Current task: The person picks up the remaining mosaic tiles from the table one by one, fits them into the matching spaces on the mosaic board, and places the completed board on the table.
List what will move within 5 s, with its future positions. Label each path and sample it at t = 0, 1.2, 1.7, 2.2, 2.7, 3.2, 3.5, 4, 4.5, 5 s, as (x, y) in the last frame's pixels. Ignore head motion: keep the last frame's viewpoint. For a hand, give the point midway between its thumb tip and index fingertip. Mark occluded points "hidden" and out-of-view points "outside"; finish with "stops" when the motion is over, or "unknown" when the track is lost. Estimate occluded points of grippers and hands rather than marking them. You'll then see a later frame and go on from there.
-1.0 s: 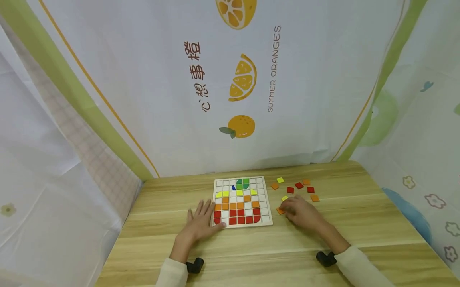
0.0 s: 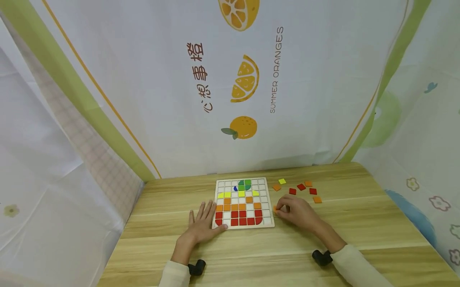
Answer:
orange square tile: (276, 210) (238, 199) (229, 199) (220, 202) stops
right hand: (273, 213) (234, 203) (225, 201) (216, 203) (216, 204) (217, 205) (223, 205) (245, 199) (272, 191) (274, 191)

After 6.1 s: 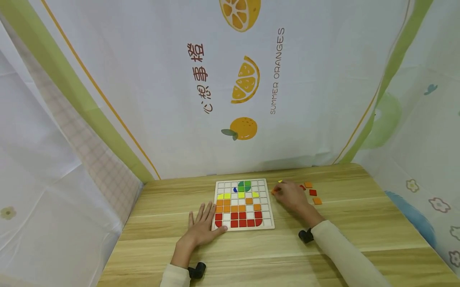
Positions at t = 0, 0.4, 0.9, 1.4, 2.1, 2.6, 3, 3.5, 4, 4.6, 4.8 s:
orange square tile: (273, 192) (263, 193) (248, 195) (239, 197) (235, 202) stops
right hand: (271, 194) (259, 195) (245, 198) (236, 200) (231, 204) (232, 203) (238, 203) (264, 199) (294, 204) (298, 210) (298, 211)

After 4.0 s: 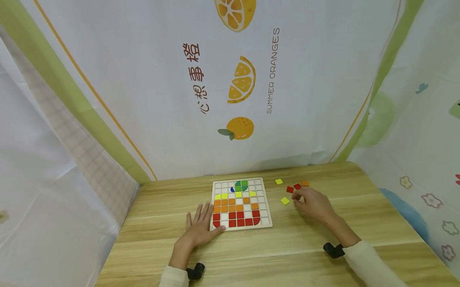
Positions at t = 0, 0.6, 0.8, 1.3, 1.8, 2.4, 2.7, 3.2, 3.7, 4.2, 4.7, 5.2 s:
orange square tile: hidden (298, 205) (298, 205) (294, 204) (278, 200) (258, 200) (249, 200) (240, 200) stops
right hand: (291, 203) (295, 209) (295, 209) (293, 208) (277, 204) (257, 204) (247, 204) (238, 203) (236, 205) (242, 202) (260, 197) (284, 195)

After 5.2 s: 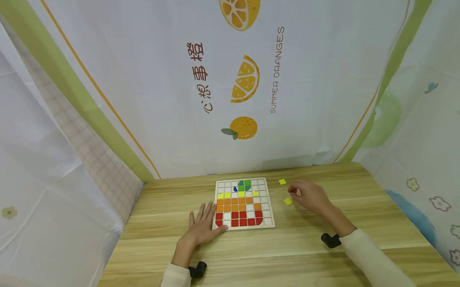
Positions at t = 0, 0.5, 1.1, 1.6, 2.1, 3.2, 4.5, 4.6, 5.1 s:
orange square tile: hidden hidden (318, 200) (317, 201) (300, 199) (257, 200) stops
right hand: (287, 196) (308, 199) (314, 204) (313, 205) (297, 203) (255, 202) (271, 196) (276, 195) (300, 185)

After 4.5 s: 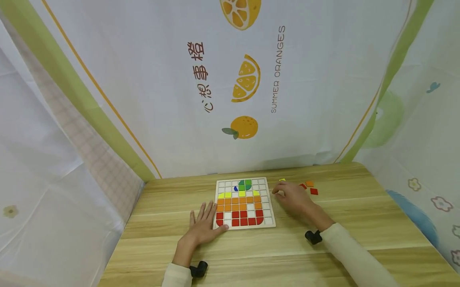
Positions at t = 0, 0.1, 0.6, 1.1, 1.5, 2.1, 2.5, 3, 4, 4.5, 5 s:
orange square tile: (310, 183) (310, 183) (310, 183) (309, 183) (310, 184) (312, 185) (305, 186) (286, 193) (253, 205) (250, 207) (250, 207)
right hand: (272, 196) (276, 195) (301, 185) (309, 185) (310, 188) (309, 189) (302, 189) (284, 196) (250, 209) stops

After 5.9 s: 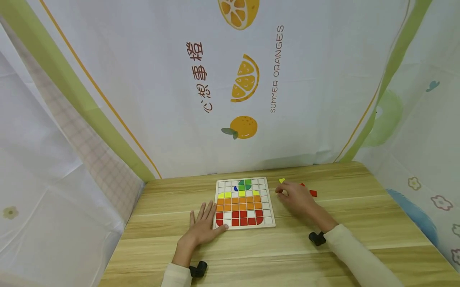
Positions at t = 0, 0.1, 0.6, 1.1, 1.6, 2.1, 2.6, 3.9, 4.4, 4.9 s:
red square tile: (294, 189) (294, 189) (293, 189) (293, 190) (293, 191) (290, 192) (277, 195) (236, 212) (228, 215) (227, 215)
right hand: (275, 196) (278, 195) (291, 192) (291, 194) (292, 194) (288, 195) (275, 199) (234, 216) (226, 219) (225, 219)

